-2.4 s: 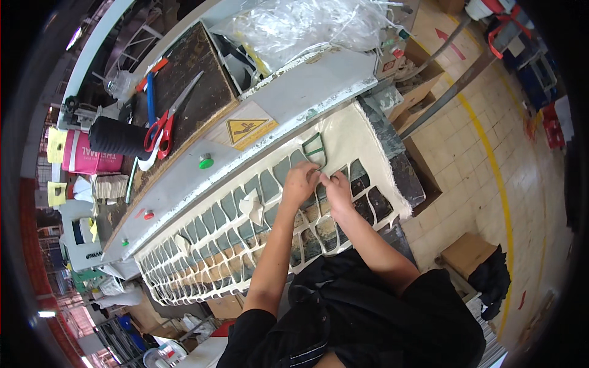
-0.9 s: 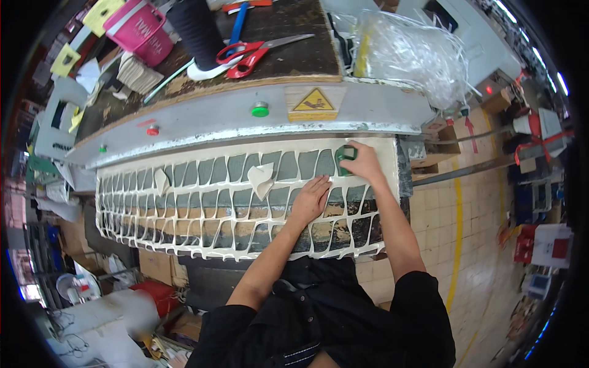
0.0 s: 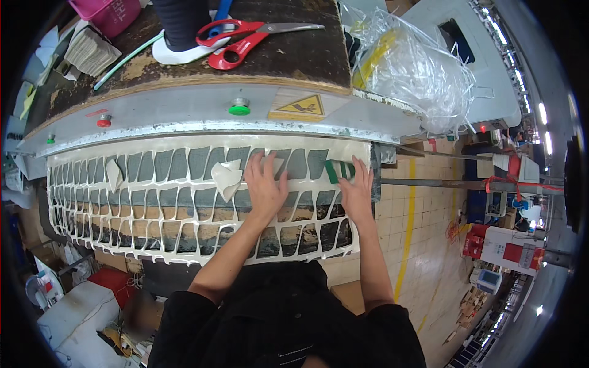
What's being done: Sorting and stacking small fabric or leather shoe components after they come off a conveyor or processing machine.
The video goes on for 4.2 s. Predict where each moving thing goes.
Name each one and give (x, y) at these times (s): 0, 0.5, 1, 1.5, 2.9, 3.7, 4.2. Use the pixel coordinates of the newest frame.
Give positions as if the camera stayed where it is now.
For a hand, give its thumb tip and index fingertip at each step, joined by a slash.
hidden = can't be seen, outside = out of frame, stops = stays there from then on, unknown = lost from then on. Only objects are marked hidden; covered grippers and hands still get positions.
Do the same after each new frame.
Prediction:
green cutting die: (340, 171) (328, 165) (330, 160) (332, 161) hidden (350, 168) (347, 171)
cream sheet with cut-out holes: (207, 198) (207, 198) (207, 198) (207, 198) (219, 194) (241, 213) (241, 213)
worn sliding cutting board: (212, 213) (212, 213) (212, 213) (212, 213) (238, 213) (268, 236) (268, 236)
cream cut piece: (271, 166) (278, 177) stops
left hand: (282, 169)/(274, 154) (319, 184)/(318, 170) (321, 179)/(322, 167) (320, 180)/(317, 165) (311, 242)/(304, 229) (321, 214)/(317, 190) (345, 208)/(339, 181)
right hand: (344, 183)/(341, 177) (329, 181)/(335, 177) (331, 176)/(338, 173) (336, 180)/(344, 169) (333, 239)/(337, 226) (359, 183)/(346, 170) (341, 187)/(353, 167)

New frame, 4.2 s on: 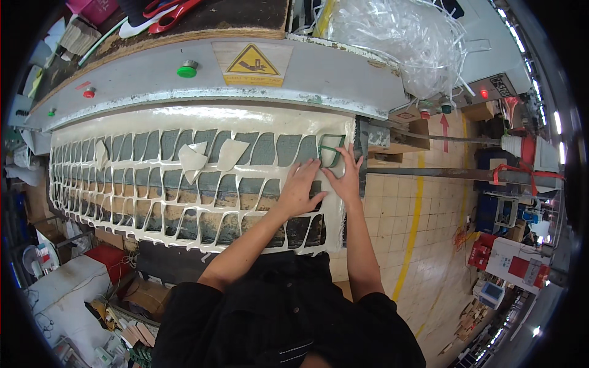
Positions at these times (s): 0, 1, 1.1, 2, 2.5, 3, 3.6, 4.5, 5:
green cutting die: (331, 152) hidden hidden hidden (336, 135) (368, 164) (298, 196) (301, 201) (303, 204)
cream sheet with cut-out holes: (195, 179) (195, 179) (195, 179) (191, 155) (197, 167) (188, 161) stops
worn sliding cutting board: (201, 201) (201, 201) (201, 201) (198, 172) (200, 185) (188, 183) stops
cream cut piece: (232, 154) (232, 154) (232, 154) (232, 154) (232, 154) (232, 154) (232, 154) (238, 139) hidden
stack of cream cut pieces: hidden hidden hidden hidden hidden (363, 162) (238, 180) (276, 205) (238, 232)
left hand: (323, 192)/(317, 160) (183, 68)/(140, 86) (179, 69)/(138, 87) (284, 197)/(271, 194) (283, 221)/(271, 226) (276, 220)/(269, 218) (238, 181)/(238, 178) (241, 151)/(229, 126) (240, 216)/(247, 203)
right hand: (322, 169)/(336, 147) (317, 191)/(329, 173) (313, 198)/(322, 181) (311, 209)/(318, 197) (327, 144)/(344, 122) (375, 156)/(376, 145) (298, 209)/(298, 197) (322, 200)/(285, 180) (265, 213)/(242, 204)

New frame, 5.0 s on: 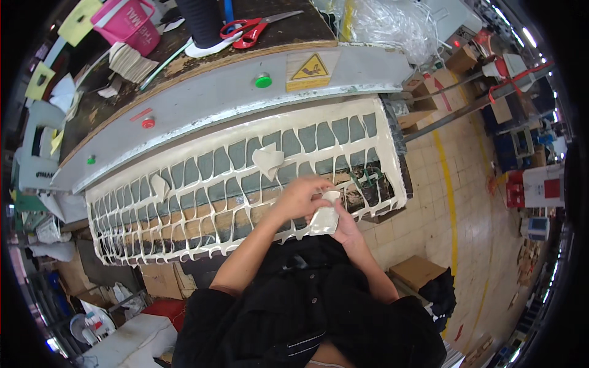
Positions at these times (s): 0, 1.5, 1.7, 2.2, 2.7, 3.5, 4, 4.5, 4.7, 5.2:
cream cut piece: (268, 160) (263, 233) (186, 249) (177, 264) hidden hidden hidden hidden hidden hidden
stack of cream cut pieces: (325, 216) (287, 224) (247, 228) (210, 262) (210, 244) (155, 199) (87, 120) stops
left hand: (326, 199)/(328, 186) (263, 219)/(261, 213) (198, 234)/(196, 229) (183, 249)/(183, 242) (163, 198)/(155, 194) (155, 201)/(142, 186) (87, 128)/(79, 112) (88, 126)/(78, 103) (86, 91)/(85, 70) (107, 94)/(111, 52)
right hand: (340, 193)/(317, 195) (280, 213)/(277, 205) (241, 229)/(243, 218) (200, 250)/(198, 246) (209, 223)/(205, 225) (155, 188)/(158, 179) (89, 126)/(86, 107) (96, 127)/(87, 109) stops

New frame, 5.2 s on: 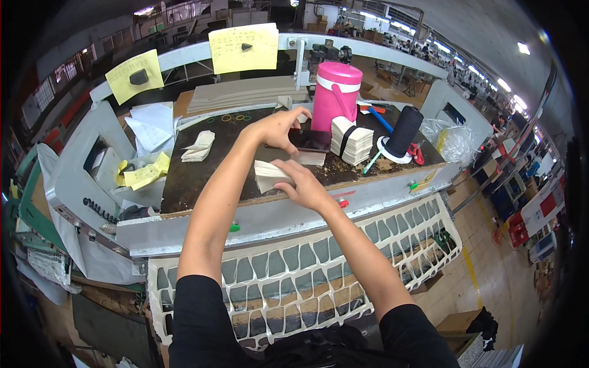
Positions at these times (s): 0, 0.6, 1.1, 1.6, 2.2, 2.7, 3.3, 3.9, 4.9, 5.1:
stack of cream cut pieces: (272, 176) (303, 124) (302, 142) (310, 149) (301, 150) (301, 152) (302, 149) (296, 148) stops
smartphone: (311, 141) (235, 159) (235, 159) (235, 159) (237, 162) (239, 162) (230, 158) stops
left hand: (293, 155)/(309, 115) (263, 121)/(264, 100) (300, 140)/(299, 126) (306, 166)/(308, 115) (220, 184)/(234, 149) (222, 181)/(239, 146) (262, 110)/(269, 106) (268, 107)/(284, 111) (288, 143)/(291, 121) (252, 109)/(274, 109)
right hand: (276, 185)/(272, 160) (305, 135)/(308, 113) (309, 143)/(314, 131) (309, 166)/(315, 143) (300, 165)/(307, 141) (302, 166)/(309, 142) (306, 142)/(305, 133) (334, 126)/(298, 128) (300, 154)/(304, 130) (333, 124)/(306, 123)

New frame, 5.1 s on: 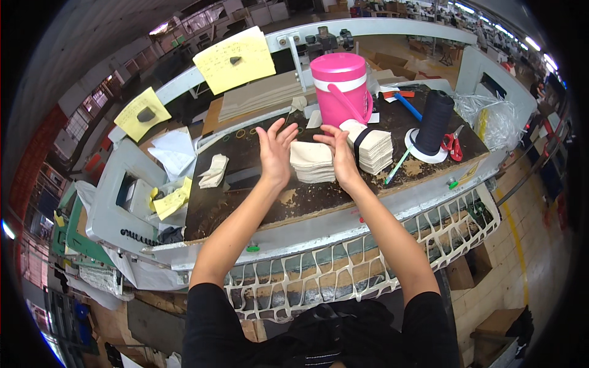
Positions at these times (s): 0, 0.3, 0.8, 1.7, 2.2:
stack of cream cut pieces: (312, 161) (311, 160) (316, 161) (332, 177) (328, 167)
left hand: (255, 128)/(284, 117) (260, 127)/(292, 117) (313, 153)/(317, 144) (328, 195)/(324, 186) (326, 191)/(323, 130)
right hand: (347, 129)/(322, 126) (344, 127)/(316, 128) (323, 175)/(320, 153) (341, 178)/(342, 151) (328, 185)/(334, 146)

